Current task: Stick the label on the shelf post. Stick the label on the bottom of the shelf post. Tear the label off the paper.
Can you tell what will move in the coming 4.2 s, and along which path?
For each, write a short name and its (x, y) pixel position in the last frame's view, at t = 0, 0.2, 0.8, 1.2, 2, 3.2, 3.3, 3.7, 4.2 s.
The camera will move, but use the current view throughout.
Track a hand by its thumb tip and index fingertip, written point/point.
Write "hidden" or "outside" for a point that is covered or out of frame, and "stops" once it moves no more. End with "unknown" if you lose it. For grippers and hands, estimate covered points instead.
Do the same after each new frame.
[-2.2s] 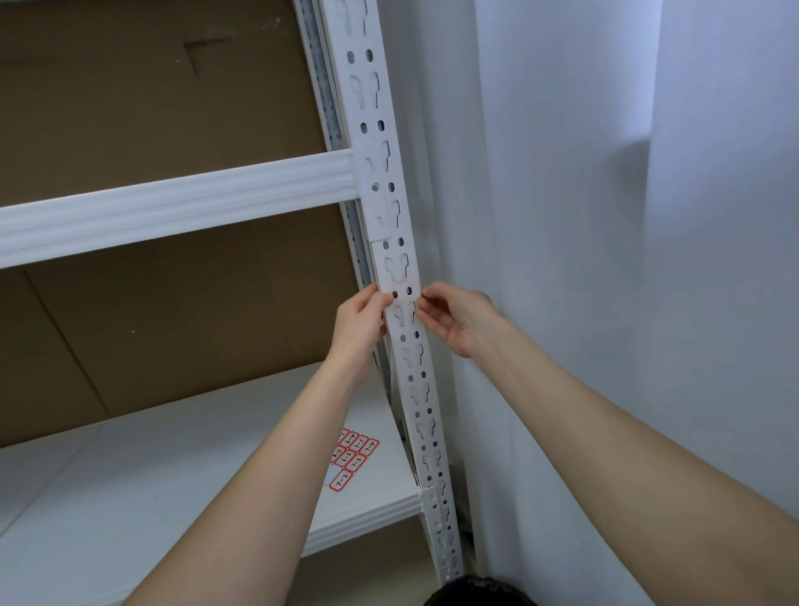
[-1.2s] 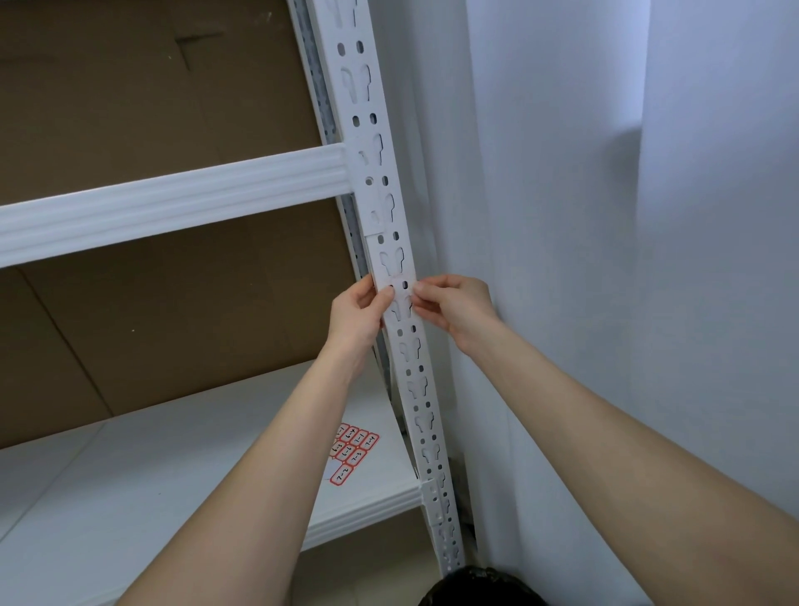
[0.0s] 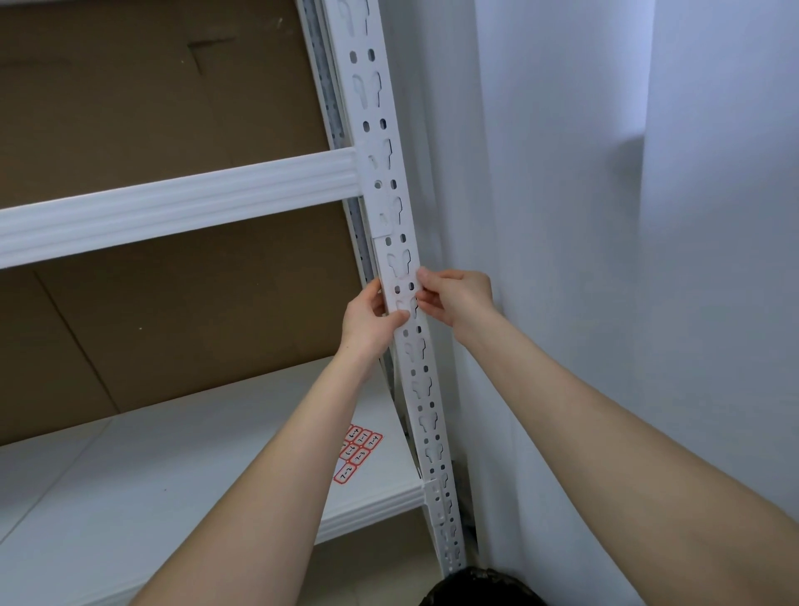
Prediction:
left hand: (404, 315)/(400, 278) (404, 314)/(400, 279) (388, 331)/(377, 304) (385, 476)/(393, 465) (428, 541)/(441, 538) (387, 323)/(369, 304) (392, 298)/(371, 276) (395, 301)/(390, 263) (395, 299)/(392, 264)
right hand: (418, 273)/(421, 283) (422, 286)/(421, 285) (429, 356)/(446, 366) (455, 568)/(455, 569) (430, 550)/(429, 557) (425, 306)/(428, 310) (410, 282)/(419, 288) (402, 272)/(425, 287) (410, 270)/(424, 291)

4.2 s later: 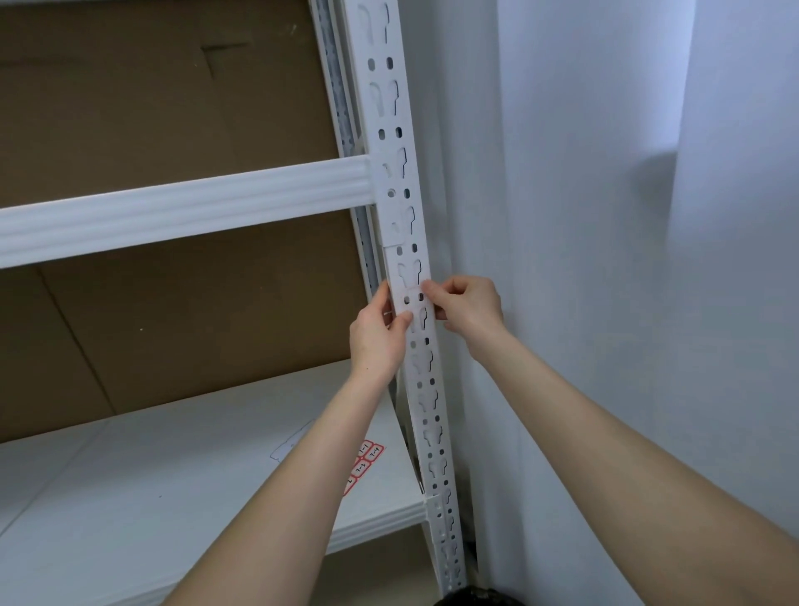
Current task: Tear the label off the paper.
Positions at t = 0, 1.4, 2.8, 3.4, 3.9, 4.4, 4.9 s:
white sheet of red-bordered labels: (360, 462) (318, 453) (366, 468) (363, 473) (348, 473) (331, 467) (321, 457)
red-bordered label marked 2-6: (336, 437) (336, 437) (394, 436) (393, 446) (377, 446) (378, 427) (355, 429)
left hand: (404, 309)/(402, 274) (334, 479)/(334, 468) (378, 448)/(366, 435) (375, 449)/(360, 438) (357, 449)/(338, 440) (318, 457)/(309, 450) (311, 452)/(302, 446)
right hand: (420, 280)/(434, 302) (348, 456)/(371, 428) (386, 440)/(391, 433) (388, 443)/(384, 443) (378, 438)/(377, 450) (387, 426)/(382, 433) (368, 427)/(362, 435)

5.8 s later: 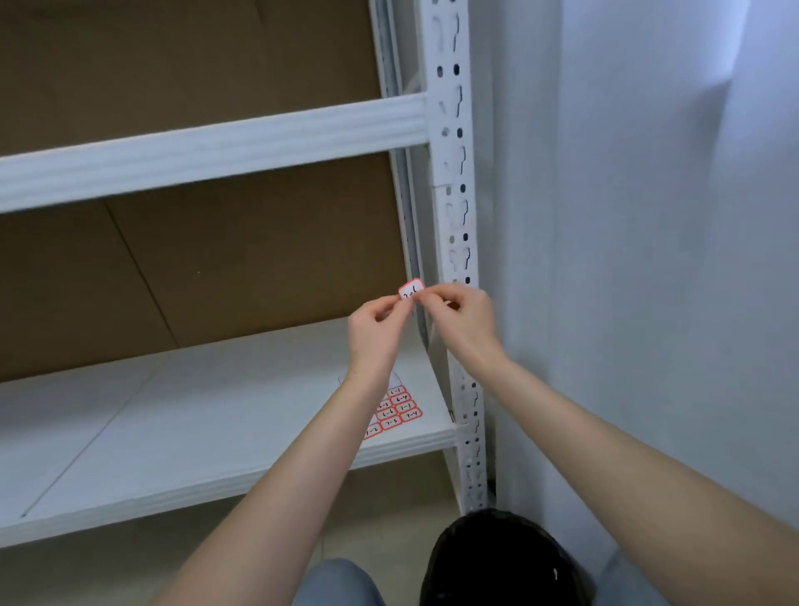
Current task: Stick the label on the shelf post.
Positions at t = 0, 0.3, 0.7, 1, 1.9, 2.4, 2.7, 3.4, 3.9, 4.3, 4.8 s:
red-bordered label marked 2-6: (411, 290) (452, 261) (475, 247) (479, 233) (461, 235) stops
left hand: (411, 297)/(417, 300) (442, 275)/(457, 280) (453, 248)/(451, 243) (451, 238)/(427, 215) (453, 235)/(437, 220) (453, 234)/(437, 220) (453, 235)/(434, 219) (453, 223)/(443, 215) (452, 225)/(447, 220) (458, 241)/(453, 221) (451, 235)/(451, 221)
right hand: (421, 292)/(410, 295) (465, 248)/(470, 260) (485, 246)/(489, 253) (489, 234)/(488, 242) (471, 232)/(470, 239) (472, 230)/(472, 240) (474, 228)/(472, 239) (455, 223)/(454, 225) (461, 227)/(454, 228) (459, 242)/(457, 235) (464, 231)/(458, 240)

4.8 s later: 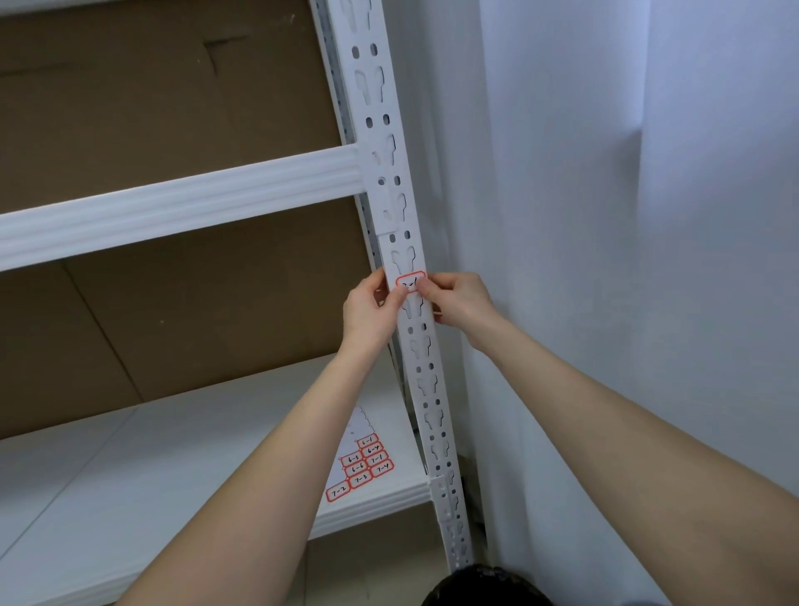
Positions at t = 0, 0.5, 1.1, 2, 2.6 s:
left hand: (401, 281)/(401, 266) (400, 273)/(402, 264) (410, 284)/(402, 267) (397, 276)/(399, 266) (401, 302)/(403, 265)
right hand: (415, 275)/(412, 284) (415, 267)/(409, 281) (413, 285)/(410, 278) (416, 270)/(411, 290) (399, 283)/(405, 281)

